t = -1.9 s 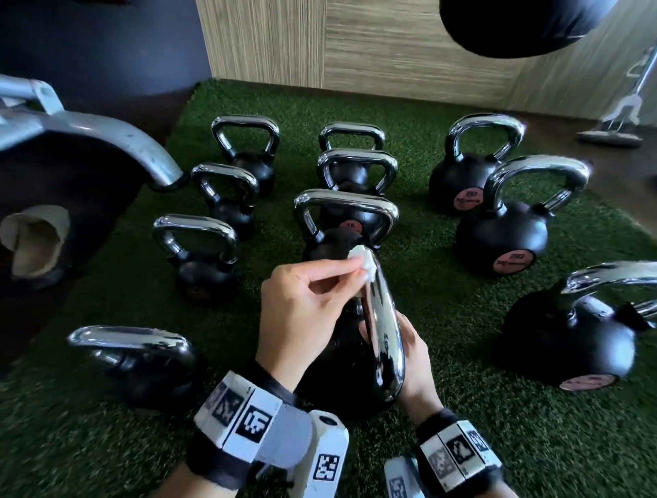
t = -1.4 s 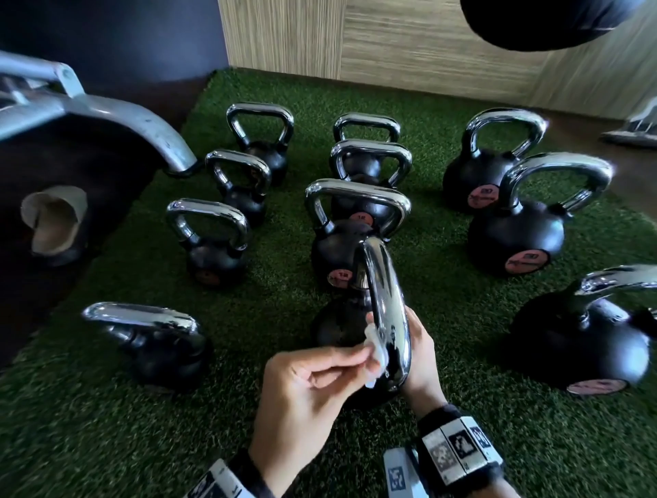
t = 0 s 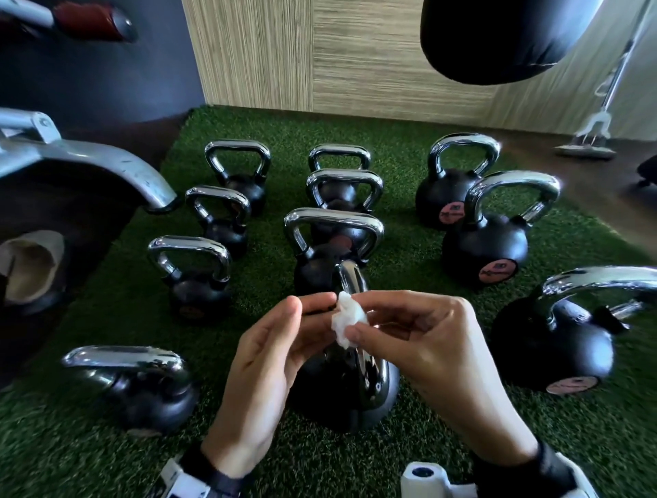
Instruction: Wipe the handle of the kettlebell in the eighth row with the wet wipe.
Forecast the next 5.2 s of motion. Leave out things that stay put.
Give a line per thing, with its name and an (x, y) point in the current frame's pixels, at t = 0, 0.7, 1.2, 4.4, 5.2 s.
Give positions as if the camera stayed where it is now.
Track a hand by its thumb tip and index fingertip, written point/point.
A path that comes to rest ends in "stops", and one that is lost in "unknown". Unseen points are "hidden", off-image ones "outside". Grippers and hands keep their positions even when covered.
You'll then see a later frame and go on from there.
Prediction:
white wet wipe: (348, 319) (411, 317) (386, 316) (352, 369) (370, 301)
black kettlebell with chrome handle: (347, 368) (360, 354) (348, 354) (341, 360) (342, 358)
left hand: (297, 306)/(335, 302) (383, 410)/(331, 321) (342, 413)/(346, 319) (331, 347)/(331, 345) (342, 343)/(340, 319)
right hand: (353, 340)/(353, 308) (415, 325)/(418, 305) (389, 322)/(394, 306) (342, 367)/(330, 360) (360, 320)/(372, 304)

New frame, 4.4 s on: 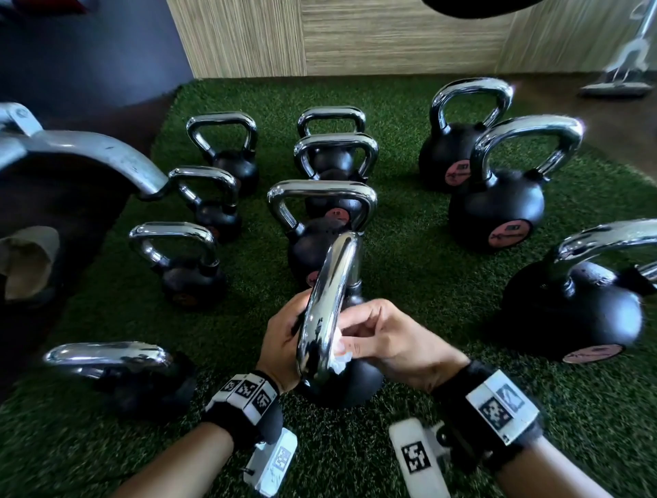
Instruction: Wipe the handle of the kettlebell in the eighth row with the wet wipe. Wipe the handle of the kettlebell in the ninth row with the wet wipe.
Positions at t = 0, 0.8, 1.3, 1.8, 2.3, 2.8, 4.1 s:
white wet wipe: (340, 352) (355, 278) (362, 252) (357, 242) (352, 230) (377, 282) outside
black kettlebell with chrome handle: (337, 339) (338, 338) (340, 334) (338, 333) (339, 336) (337, 337) (353, 322)
left hand: (322, 328)/(323, 326) (334, 323)/(329, 298) (327, 310)/(333, 289) (331, 321)/(337, 289) (356, 351)/(349, 262) (317, 357)/(355, 253) (614, 313)/(550, 277)
right hand: (328, 352)/(317, 343) (345, 300)/(358, 281) (350, 262)/(361, 257) (343, 273)/(354, 276) (353, 231)/(329, 222) (370, 270)/(352, 252) outside

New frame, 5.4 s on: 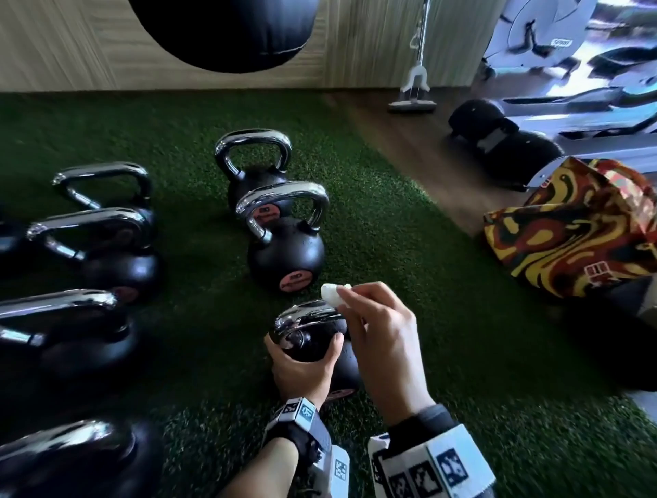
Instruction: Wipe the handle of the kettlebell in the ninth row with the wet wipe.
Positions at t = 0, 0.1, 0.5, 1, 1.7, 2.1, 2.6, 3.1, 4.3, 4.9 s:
white wet wipe: (333, 295) (331, 293) (363, 290) (386, 329) (350, 376) (330, 385) (338, 305) (319, 305) (273, 334) (311, 293)
black kettlebell with chrome handle: (318, 344) (318, 344) (318, 344) (318, 344) (318, 344) (318, 344) (318, 344) (318, 344) (331, 347) (318, 342)
left hand: (339, 335)/(274, 331) (335, 339)/(276, 333) (336, 333)/(270, 333) (336, 334)/(268, 334) (334, 369)/(358, 379) (328, 386)/(337, 381) (334, 302)/(338, 291) (312, 308)/(315, 300) (288, 332)/(286, 339) (314, 277)/(312, 301)
right hand: (344, 302)/(338, 286) (335, 309)/(323, 295) (377, 301)/(370, 293) (390, 315)/(381, 322) (354, 387)/(354, 367) (348, 386)/(378, 371) (343, 339)/(361, 334) (351, 331)/(365, 326) (355, 363)/(366, 348) (327, 342)/(345, 314)

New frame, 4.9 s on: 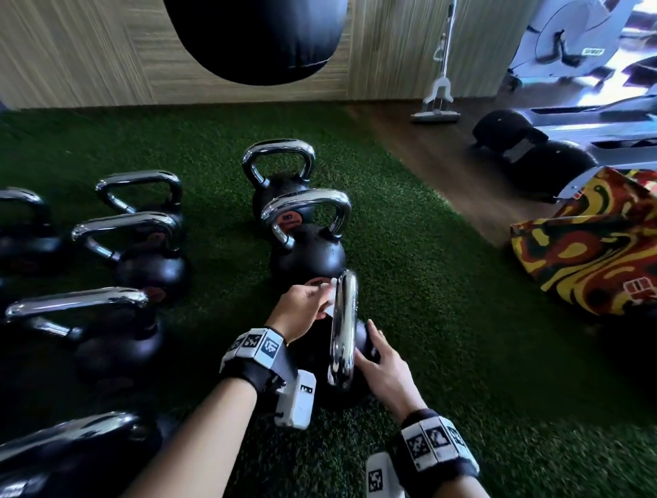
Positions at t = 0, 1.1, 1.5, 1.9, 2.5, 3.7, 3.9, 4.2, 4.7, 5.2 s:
white wet wipe: (332, 299) (334, 278) (325, 352) (321, 385) (308, 315) (383, 305) (376, 305) (361, 297) (359, 275) (350, 290)
left hand: (335, 283)/(332, 307) (336, 281)/(336, 272) (323, 356)/(330, 353) (324, 393)/(329, 376) (302, 328)/(301, 311) (354, 387)/(335, 315) (340, 392)/(336, 312) (329, 347)/(344, 312) (325, 345)/(325, 307) (324, 344)/(324, 307)
right hand: (346, 349)/(365, 321) (340, 344)/(360, 318) (344, 346)/(362, 320) (343, 347)/(362, 322) (358, 294)/(358, 289) (382, 315)/(392, 298) (372, 313)/(385, 299) (358, 307)/(369, 294) (363, 293)/(364, 277) (351, 303)/(351, 291)

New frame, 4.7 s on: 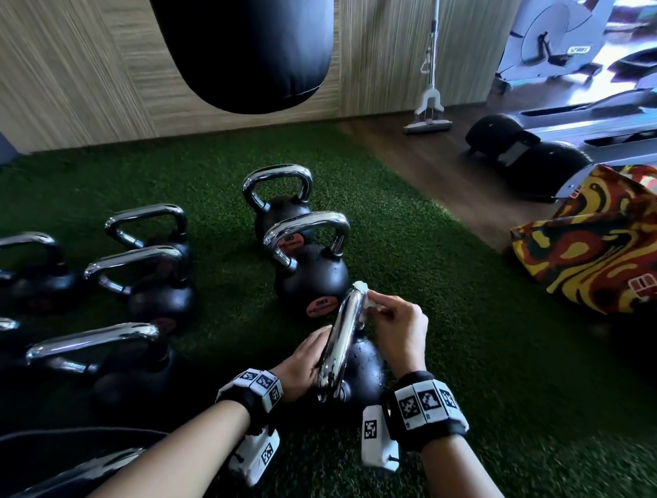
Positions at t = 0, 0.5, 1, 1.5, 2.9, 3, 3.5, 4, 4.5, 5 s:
white wet wipe: (362, 294) (355, 311) (341, 342) (344, 404) (352, 361) (357, 339) (365, 305) (365, 311) (351, 291) hidden
black kettlebell with chrome handle: (347, 359) (345, 368) (346, 370) (345, 360) (341, 365) (343, 366) (340, 364) (339, 361) (348, 372) (351, 376)
left hand: (335, 365)/(332, 327) (334, 364)/(332, 327) (337, 363)/(330, 327) (333, 364)/(328, 334) (321, 373)/(327, 338) (331, 372)/(334, 338) (337, 367)/(341, 341) (336, 368)/(333, 336) (367, 411)/(347, 344) (341, 396)/(342, 327)
right hand: (368, 311)/(367, 296) (357, 324)/(355, 312) (343, 355)/(347, 343) (343, 411)/(348, 397) (345, 369)/(348, 348) (345, 361)/(353, 341) (363, 320)/(365, 320) (360, 321)/(366, 327) (355, 292)/(342, 288) (361, 320)/(353, 316)

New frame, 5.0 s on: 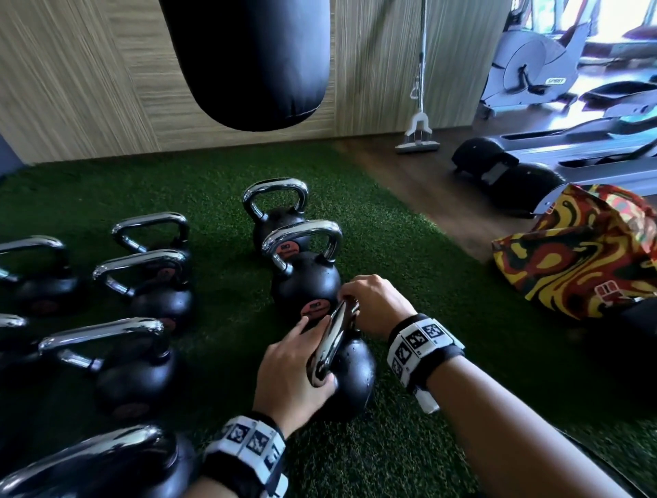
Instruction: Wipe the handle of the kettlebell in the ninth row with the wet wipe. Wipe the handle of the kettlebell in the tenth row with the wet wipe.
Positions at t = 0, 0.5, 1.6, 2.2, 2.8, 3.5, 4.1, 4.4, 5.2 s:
white wet wipe: hidden hidden (333, 202) (305, 209) (321, 216) (346, 233) (343, 260) (325, 232) (304, 217)
black kettlebell with chrome handle: (341, 365) (345, 372) (345, 304) hidden hidden hidden hidden hidden hidden
left hand: (332, 383)/(333, 320) (314, 367)/(340, 311) (301, 280)/(286, 270) (306, 280)/(295, 271) (303, 275)/(293, 272) (306, 280)/(295, 273) (302, 282)/(282, 292) (302, 238)/(315, 258) (296, 216)/(298, 210)
right hand: (350, 316)/(344, 311) (384, 324)/(373, 321) (332, 207)/(322, 200) (306, 210)/(300, 205) (316, 220)/(318, 216) (344, 240)/(339, 232) (348, 263)/(342, 259) (329, 233)/(328, 228) (324, 265)/(323, 252)

